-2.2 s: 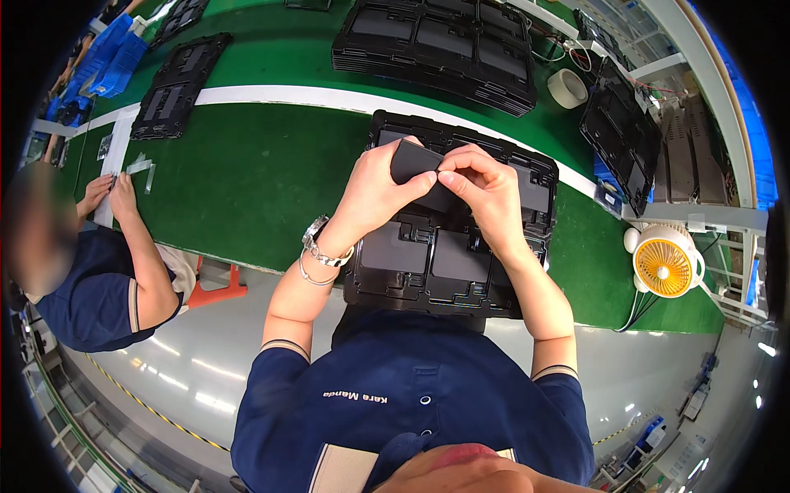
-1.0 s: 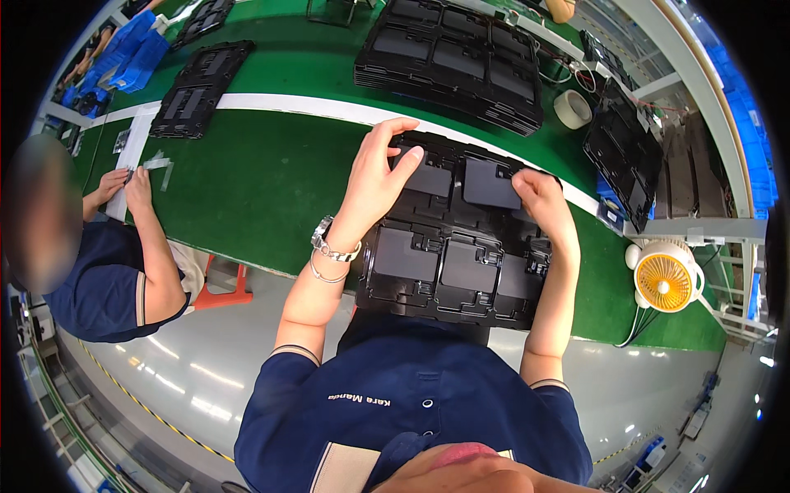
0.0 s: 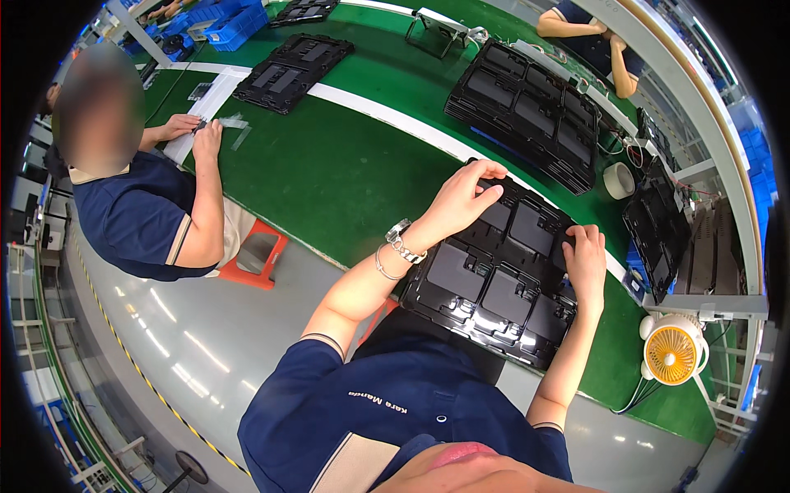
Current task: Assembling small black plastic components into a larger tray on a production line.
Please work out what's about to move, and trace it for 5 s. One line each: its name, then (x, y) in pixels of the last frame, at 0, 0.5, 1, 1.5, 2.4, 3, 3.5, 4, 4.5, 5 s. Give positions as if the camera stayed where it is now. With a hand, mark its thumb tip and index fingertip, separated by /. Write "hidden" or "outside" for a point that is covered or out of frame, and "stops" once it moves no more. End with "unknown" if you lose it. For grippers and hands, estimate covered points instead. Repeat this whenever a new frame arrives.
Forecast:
flat black plastic plate: (564, 250) (571, 255) (582, 227) (560, 208) (554, 207) (554, 209) (554, 203) (557, 206) (557, 230) (570, 256)
left hand: (498, 190)/(502, 171) (520, 209)/(525, 192) (575, 241)/(573, 218) (559, 221)/(552, 202) (547, 221)/(542, 193) (549, 225)/(542, 196) (550, 214)/(538, 197) (552, 215)/(537, 199) (555, 208)/(560, 191) (550, 177)/(558, 138)
right hand: (569, 244)/(574, 232) (589, 237)/(595, 228) (584, 219)/(592, 202) (566, 219)/(571, 217) (556, 220)/(560, 218) (554, 222)/(558, 221) (554, 216)/(554, 214) (559, 217)/(556, 211) (577, 240)/(575, 238) (578, 263)/(587, 254)

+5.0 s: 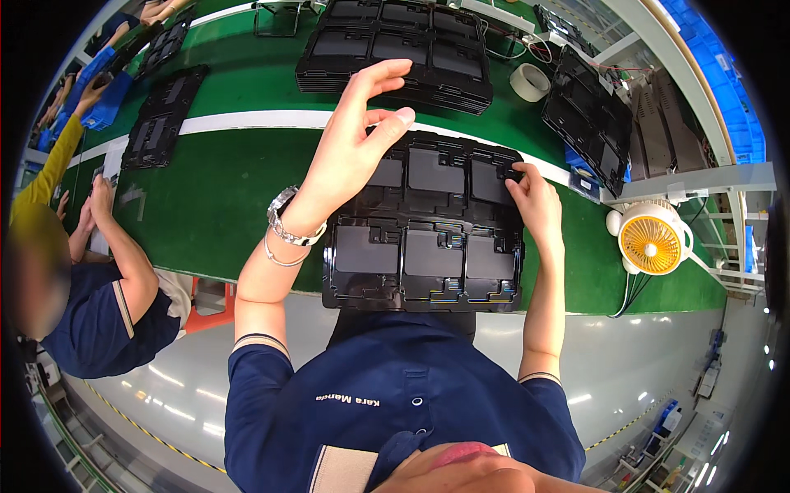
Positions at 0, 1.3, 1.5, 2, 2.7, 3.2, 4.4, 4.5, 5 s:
flat black plastic plate: (365, 251) (366, 264) (383, 235) (390, 244) (395, 255) (390, 250) (386, 260) stops
left hand: (409, 114)/(408, 66) (407, 173)/(421, 129) (379, 235)/(374, 194) (406, 254)/(398, 245) (407, 259)/(397, 246) (405, 257)/(394, 245) (402, 264)/(390, 252) stops
right hand: (508, 185)/(516, 171) (392, 268)/(402, 243) (405, 264)/(417, 248) (417, 253)/(421, 243) (425, 253)/(427, 249) (420, 254)/(426, 246) (408, 258)/(408, 258) stops

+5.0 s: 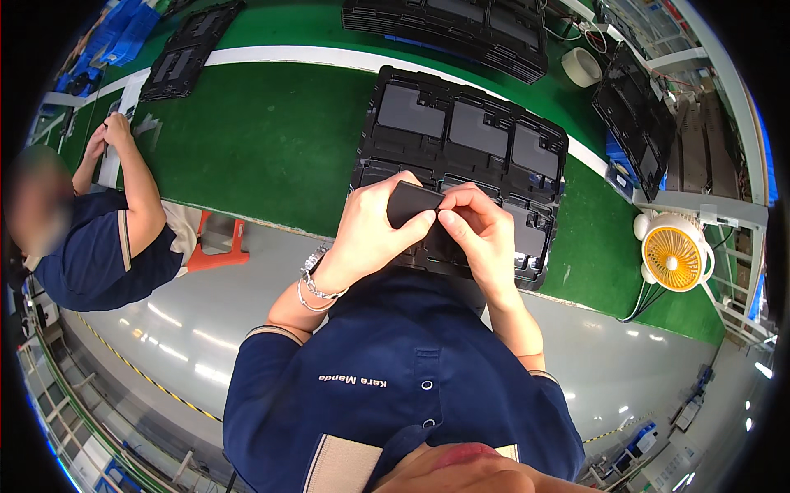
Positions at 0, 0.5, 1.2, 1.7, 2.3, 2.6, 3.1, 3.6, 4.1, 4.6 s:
flat black plastic plate: (415, 207) (415, 214) (395, 198) (383, 184) stops
flat black plastic plate: hidden (452, 236) (452, 236) (461, 219) (417, 210) (419, 213) (420, 213) (417, 211) (417, 217) (419, 219)
left hand: (432, 215)/(419, 202) (431, 221)/(417, 207) (384, 186)/(379, 170) (396, 194)/(389, 153) (431, 217)/(420, 203) (434, 219)/(424, 204) (432, 221)/(424, 206) (434, 219)/(421, 206) (435, 227)/(418, 218) (432, 219)/(424, 212)
right hand: (439, 214)/(439, 210) (438, 217)/(437, 212) (461, 204)/(465, 187) (463, 209)/(474, 197) (447, 216)/(452, 205) (446, 215)/(453, 208) (448, 217)/(452, 213) (444, 217)/(451, 211) (438, 224)/(440, 218) (453, 225)/(458, 212)

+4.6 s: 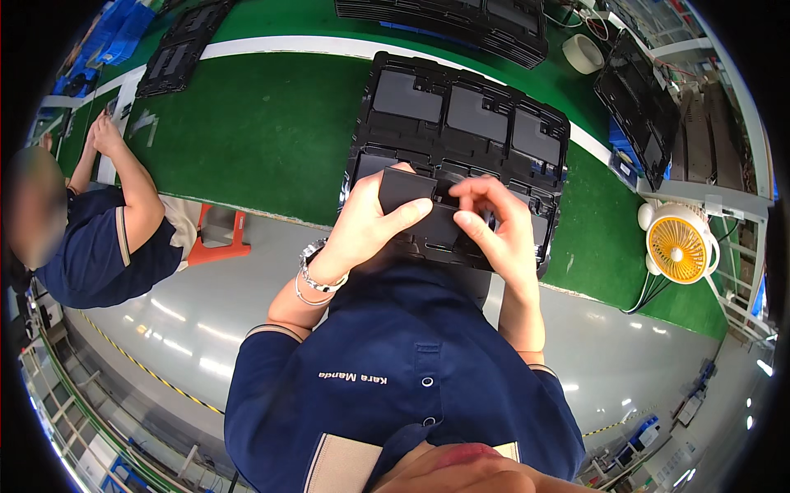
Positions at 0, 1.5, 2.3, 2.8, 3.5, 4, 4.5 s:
flat black plastic plate: (416, 206) (452, 188) stops
flat black plastic plate: (537, 224) (463, 225) (448, 216) (442, 213) (441, 215) (501, 226) (513, 212)
left hand: (430, 206)/(421, 199) (476, 239)/(471, 214) (455, 224)/(447, 208) (456, 223)/(444, 210) (459, 225)/(445, 217) (430, 205)/(425, 179) (349, 168)/(337, 141)
right hand: (451, 211)/(456, 198) (476, 220)/(485, 208) (475, 219)/(479, 213) (467, 220)/(474, 213) (464, 222)/(461, 216) (532, 233)/(531, 219) (535, 220)/(551, 203)

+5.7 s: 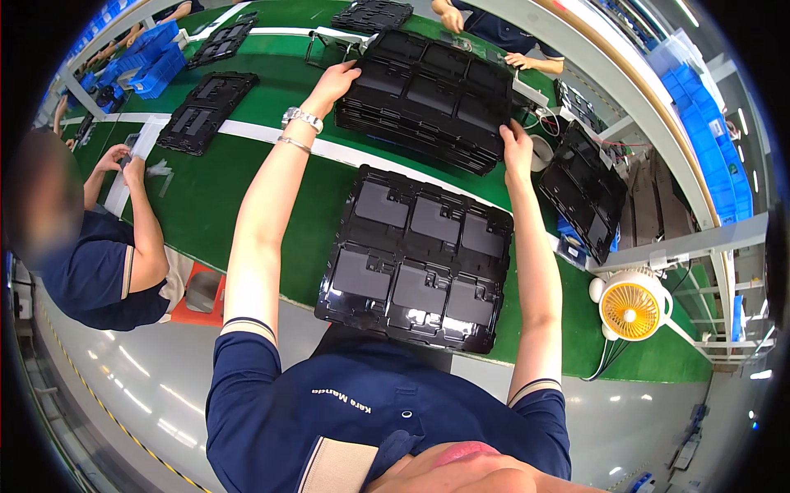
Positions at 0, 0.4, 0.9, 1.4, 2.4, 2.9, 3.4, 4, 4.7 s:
flat black plastic plate: (444, 59) (436, 70) (431, 73) (419, 75) (419, 75) (419, 75) hidden hidden hidden
flat black plastic plate: (488, 78) (476, 88) (472, 90) (461, 87) stops
flat black plastic plate: (383, 78) (378, 89) stops
flat black plastic plate: (481, 113) (474, 124) stops
black six-slot plastic tray: (433, 79) (427, 90) (427, 91) (422, 88) (416, 96) stops
flat black plastic plate: (381, 205) (381, 205) (381, 205) (381, 205) (394, 231) (394, 238) (395, 240) (391, 232) (389, 229)
left hand: (362, 70)/(357, 62) (353, 81)/(353, 71) (355, 80)/(357, 72) (355, 81)/(351, 72) (403, 228)/(395, 226) (402, 237)/(393, 229) (402, 239)/(394, 230) (400, 231)/(384, 229) (396, 228)/(385, 227)
right hand: (502, 125)/(506, 118) (500, 133)/(500, 128) (499, 139)/(501, 137) (426, 188)/(434, 177) (412, 224)/(415, 215) (414, 231)/(418, 227) (412, 235)/(418, 231) (404, 229)/(404, 228) (402, 229)/(400, 226)

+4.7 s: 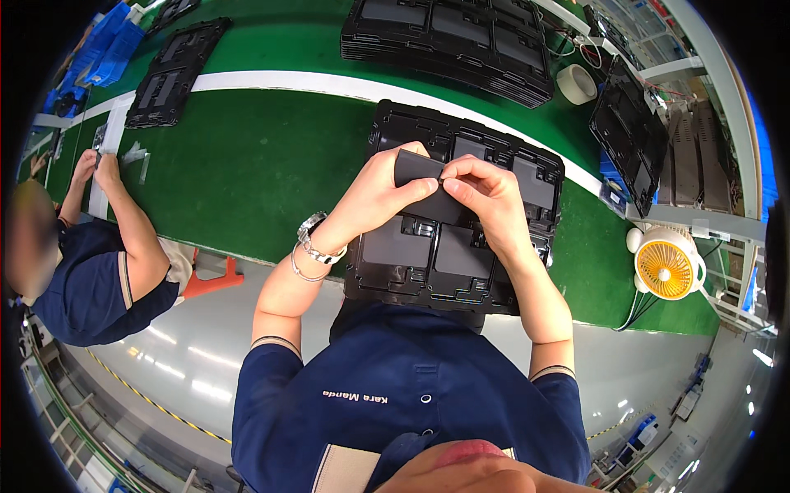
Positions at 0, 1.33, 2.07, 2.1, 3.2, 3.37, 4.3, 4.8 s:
flat black plastic plate: (425, 182) (411, 152) (398, 137) stops
flat black plastic plate: (470, 149) (475, 163) (429, 178) (430, 178) (428, 180) (425, 176) stops
left hand: (436, 184)/(420, 182) (395, 135)/(387, 116) (439, 185)/(428, 175) (438, 184)/(427, 175) (440, 189)/(430, 179) (437, 183)/(426, 175) (431, 182)/(417, 174) (428, 170)/(413, 170)
right hand: (443, 184)/(439, 180) (486, 151)/(487, 137) (456, 175)/(452, 158) (455, 175)/(452, 161) (449, 185)/(454, 181) (446, 179)/(450, 176) (438, 179)/(437, 177) (447, 177)/(443, 173)

